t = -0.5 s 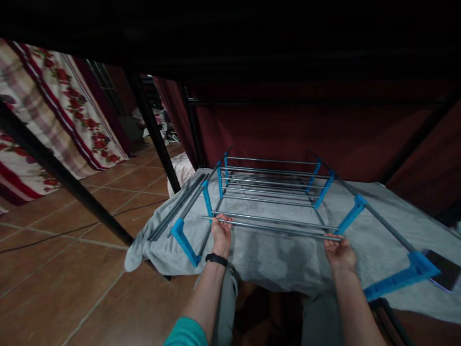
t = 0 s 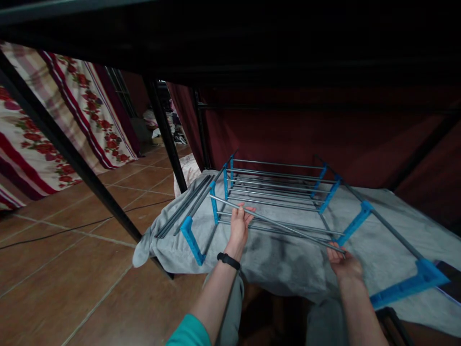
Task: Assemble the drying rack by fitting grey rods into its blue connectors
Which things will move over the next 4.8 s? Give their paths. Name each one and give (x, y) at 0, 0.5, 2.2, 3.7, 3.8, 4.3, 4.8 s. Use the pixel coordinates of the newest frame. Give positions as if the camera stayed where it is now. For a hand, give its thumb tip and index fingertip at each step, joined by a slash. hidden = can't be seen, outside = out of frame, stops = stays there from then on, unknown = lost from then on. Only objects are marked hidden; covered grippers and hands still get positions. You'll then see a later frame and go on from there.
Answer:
grey metal rod: (268, 221) (259, 207) (269, 168) (286, 215) (283, 226) (274, 228) (273, 225)
left hand: (243, 207)/(243, 205) (276, 214)/(271, 207) (248, 218)/(248, 207) (263, 241)/(262, 243) (267, 241)/(266, 243) (254, 233)/(255, 231) (230, 221)/(228, 218)
right hand: (342, 251)/(343, 246) (324, 251)/(324, 246) unknown

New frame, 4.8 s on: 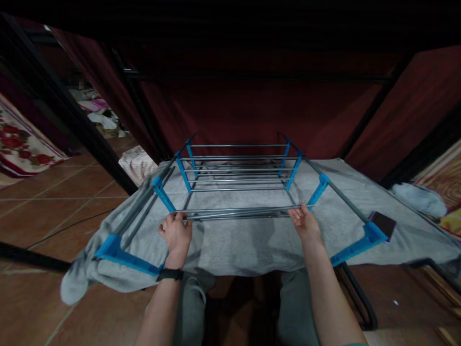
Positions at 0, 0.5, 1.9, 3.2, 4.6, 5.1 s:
left hand: (190, 221)/(188, 218) (179, 219)/(168, 215) (181, 216)/(175, 218) (183, 213)/(181, 213) (184, 211)/(184, 208) (184, 212)/(185, 213)

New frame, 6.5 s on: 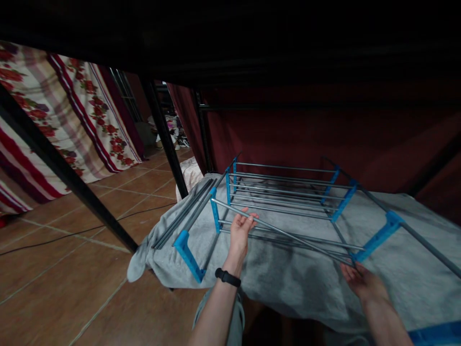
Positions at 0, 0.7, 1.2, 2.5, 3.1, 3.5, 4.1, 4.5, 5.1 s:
grey metal rod: (274, 229) (250, 204) (251, 202) (280, 196) (294, 212) (293, 217) (278, 232) (282, 238) (285, 240)
left hand: (253, 217)/(248, 210) (268, 216)/(262, 207) (273, 223)/(268, 214) (262, 230)/(257, 225) (258, 235)/(254, 232) (255, 234)/(248, 230) (238, 230)/(240, 227) (235, 230)/(238, 226) (234, 223)/(220, 213)
right hand: (353, 270)/(358, 265) (307, 260)/(308, 260) (294, 261)/(292, 263) (299, 229)/(296, 228) (366, 179)/(361, 178) (384, 181)/(386, 186) (372, 230)/(372, 237) (375, 261)/(375, 260) (374, 273)/(376, 264)

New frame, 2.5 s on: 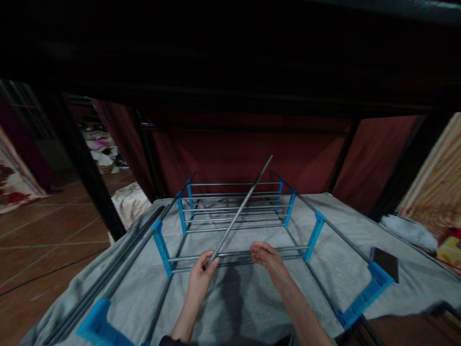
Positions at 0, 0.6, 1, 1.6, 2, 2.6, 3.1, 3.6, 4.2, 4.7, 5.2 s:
grey metal rod: (236, 216) (249, 231) (248, 237) (238, 256) (243, 262) (247, 262) (244, 263) (242, 263) (243, 259) stops
left hand: (220, 259)/(216, 255) (217, 268)/(214, 264) (213, 267)/(206, 264) (194, 267)/(197, 263) (190, 269)/(194, 262) (187, 261)/(169, 252) (182, 258)/(179, 253) (186, 260)/(182, 258) (189, 261)/(186, 258) (186, 262)/(186, 261) (186, 263)/(185, 263)
right hand: (256, 248)/(254, 246) (296, 192)/(293, 191) (306, 193)/(309, 196) (310, 233)/(311, 238) (318, 258)/(318, 257) (321, 269)/(320, 260) (316, 268)/(317, 263) (313, 266)/(316, 264) (308, 256)/(310, 255) (306, 252)/(309, 251) (306, 252)/(310, 254)

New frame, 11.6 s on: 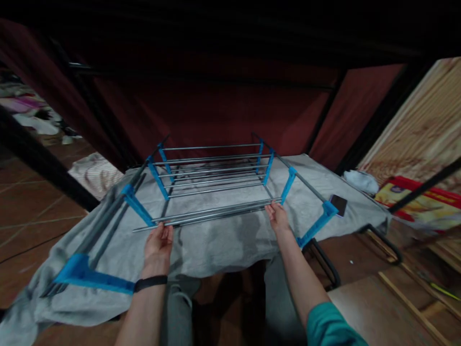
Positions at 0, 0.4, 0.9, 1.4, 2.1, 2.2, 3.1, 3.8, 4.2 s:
grey metal rod: (220, 217) (222, 213) (221, 214) (221, 215) (213, 209) (204, 207) (177, 185) (178, 169) (196, 164)
left hand: (165, 226)/(160, 227) (170, 227)/(165, 225) (175, 225)/(172, 222) (186, 223)/(183, 220) (197, 206)/(192, 205) (198, 203)/(193, 201) (209, 205)/(201, 199) (202, 210)/(198, 202) (196, 215)/(195, 209)
right hand: (271, 202)/(278, 205) (273, 200)/(277, 200) (272, 201)/(275, 200) (270, 205)/(274, 205) (272, 213)/(275, 212) unknown

